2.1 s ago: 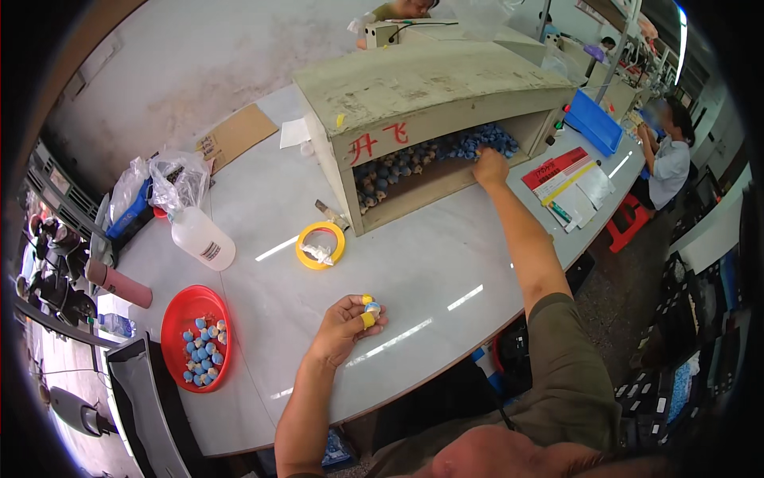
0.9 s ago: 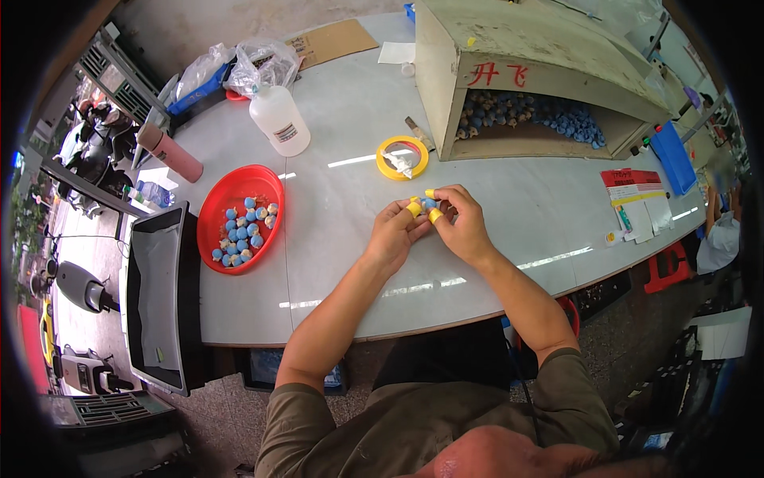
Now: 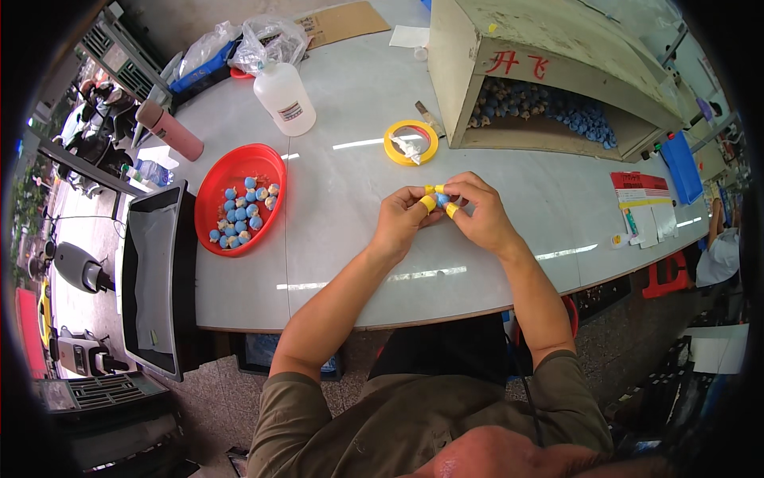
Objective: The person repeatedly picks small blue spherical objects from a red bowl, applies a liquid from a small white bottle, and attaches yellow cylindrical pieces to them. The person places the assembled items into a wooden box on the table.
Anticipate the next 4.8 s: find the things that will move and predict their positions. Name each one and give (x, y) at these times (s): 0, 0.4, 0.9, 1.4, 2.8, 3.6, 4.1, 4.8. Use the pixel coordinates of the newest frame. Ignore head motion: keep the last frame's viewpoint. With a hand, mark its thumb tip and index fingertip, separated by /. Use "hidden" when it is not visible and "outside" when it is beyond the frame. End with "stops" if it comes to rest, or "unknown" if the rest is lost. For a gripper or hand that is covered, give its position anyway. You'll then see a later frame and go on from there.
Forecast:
right hand: (453, 206)/(444, 191) (449, 204)/(444, 192) (434, 208)/(441, 200) (443, 194)/(451, 208) (447, 193)/(454, 209) (450, 190)/(448, 192) (449, 193)/(443, 185) (442, 205)/(440, 202)

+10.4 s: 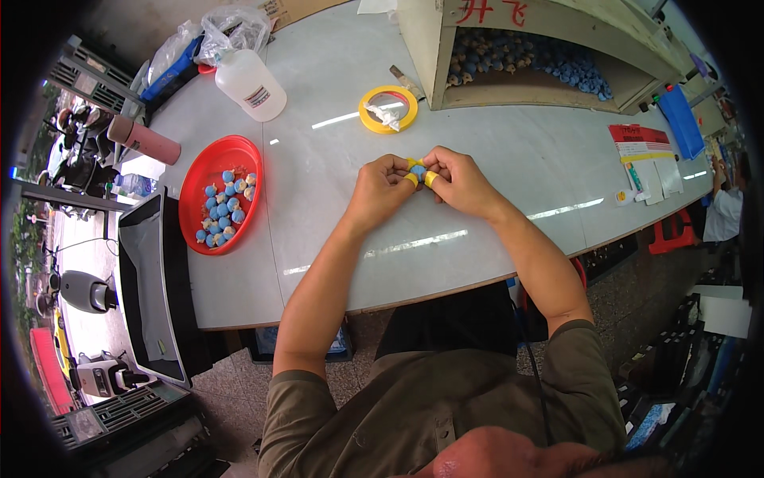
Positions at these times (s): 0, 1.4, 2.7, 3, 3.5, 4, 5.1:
small blue and beige toy head: (418, 172) (418, 171) (419, 171) (416, 166) (412, 165) (227, 182) hidden
left hand: (412, 176)/(410, 169) (412, 175)/(411, 166) (415, 174)/(415, 166) (406, 164)/(412, 157) (415, 166)/(412, 160) (222, 181)/(239, 159) (426, 168)/(432, 164)
right hand: (428, 176)/(424, 170) (430, 176)/(422, 168) (429, 171)/(425, 168) (426, 164)/(420, 164) (424, 165)/(420, 164) (438, 143)/(432, 141) (434, 175)/(436, 155)

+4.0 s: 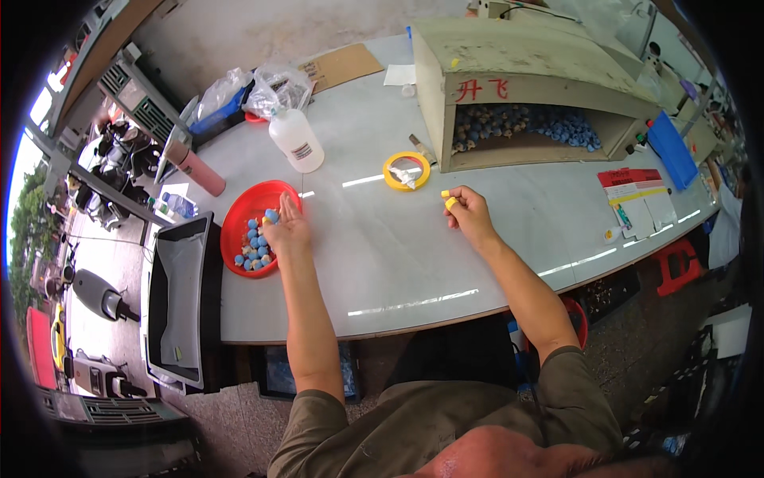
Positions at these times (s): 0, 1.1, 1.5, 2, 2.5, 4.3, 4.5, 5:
small blue and beige toy head: hidden (442, 222) (434, 228) (446, 240) stops
small white glue bottle: (614, 232) (614, 232) (614, 232) (548, 214) (486, 253) (474, 258) (475, 259) (495, 249)
left hand: (267, 214)/(283, 199) (439, 219)/(444, 217) (433, 230)/(437, 226) (445, 242)/(447, 233) (450, 254)/(454, 245) (449, 249)/(451, 244) stops
right hand: (450, 200)/(445, 198) (445, 226)/(447, 209) (585, 248)/(613, 247) (539, 223)/(546, 210) (473, 258)/(479, 243) (464, 263)/(471, 250) (465, 264)/(472, 252) (483, 255)/(492, 243)

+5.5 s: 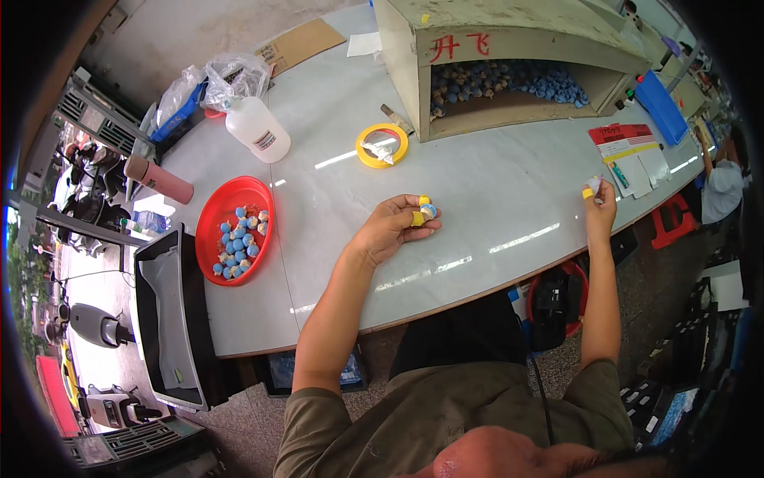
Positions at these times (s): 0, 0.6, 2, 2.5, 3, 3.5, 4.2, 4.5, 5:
small blue and beige toy head: (429, 212) (425, 211) (417, 190) (416, 187) (422, 193) stops
small white glue bottle: (593, 185) hidden (609, 187) stops
left hand: (424, 214)/(426, 204) (422, 216)/(424, 204) (418, 194)/(412, 187) (408, 186)/(410, 184) (415, 194)/(414, 184) (418, 198)/(417, 188) stops
right hand: (586, 186)/(593, 180) (564, 165)/(570, 157) (435, 181)/(428, 174) (432, 188)/(431, 176) (436, 194)/(431, 182) stops

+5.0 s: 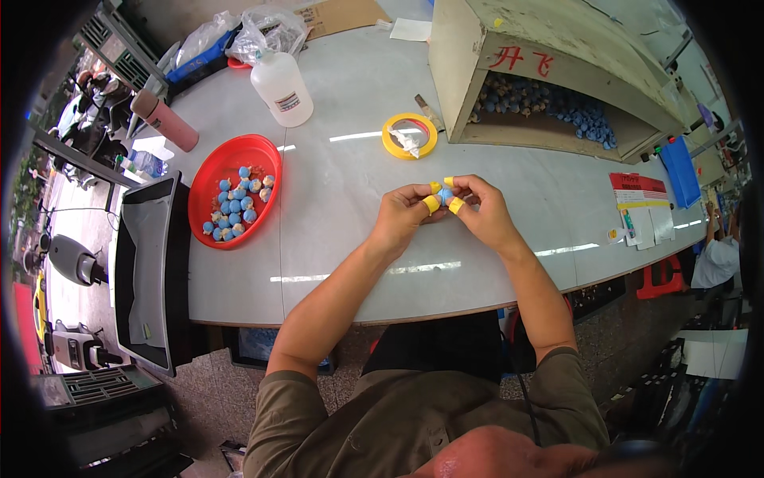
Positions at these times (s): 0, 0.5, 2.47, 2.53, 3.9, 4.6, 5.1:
small blue and beige toy head: (444, 197) (438, 200) (429, 188) (420, 180) (425, 192) stops
left hand: (437, 197)/(440, 191) (432, 191)/(437, 195) (424, 180)/(424, 183) (418, 176)/(418, 177) (419, 192)/(419, 190) stops
right hand: (450, 200)/(451, 189) (441, 191)/(447, 205) (442, 179)/(439, 184) (438, 182)/(435, 181) (430, 196)/(426, 191) stops

